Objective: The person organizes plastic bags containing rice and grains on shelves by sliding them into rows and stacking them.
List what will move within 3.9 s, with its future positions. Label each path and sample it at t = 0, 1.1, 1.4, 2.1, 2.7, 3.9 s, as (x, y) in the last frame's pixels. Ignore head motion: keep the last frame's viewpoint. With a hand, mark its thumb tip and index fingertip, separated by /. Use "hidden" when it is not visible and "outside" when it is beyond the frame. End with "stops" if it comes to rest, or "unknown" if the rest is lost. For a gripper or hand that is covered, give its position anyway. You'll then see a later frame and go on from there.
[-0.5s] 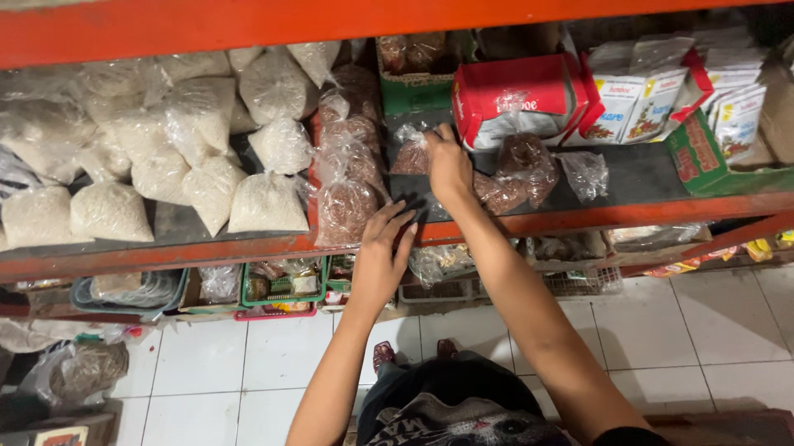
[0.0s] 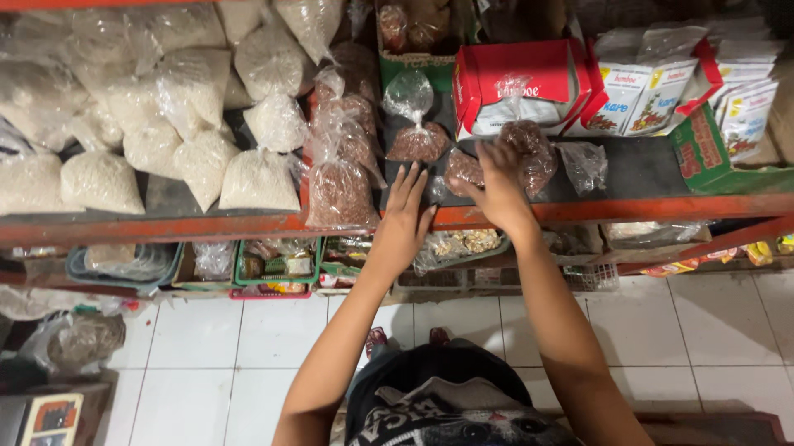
small knotted bag of red rice: (465, 171) (462, 226) (455, 226) (424, 167) (420, 173) hidden
small knotted bag of red rice: (524, 140) (524, 140) (524, 140) (524, 140) (512, 145) (420, 153)
left hand: (434, 209)/(423, 172) (449, 205)/(440, 199) (446, 212)/(442, 195) (448, 206)/(422, 173) (469, 231)/(454, 195) (411, 188)/(399, 156)
right hand: (449, 181)/(471, 140) (460, 233)/(467, 188) (444, 225)/(449, 198) (431, 178)/(425, 144) (518, 147)/(525, 136) (421, 181)/(431, 154)

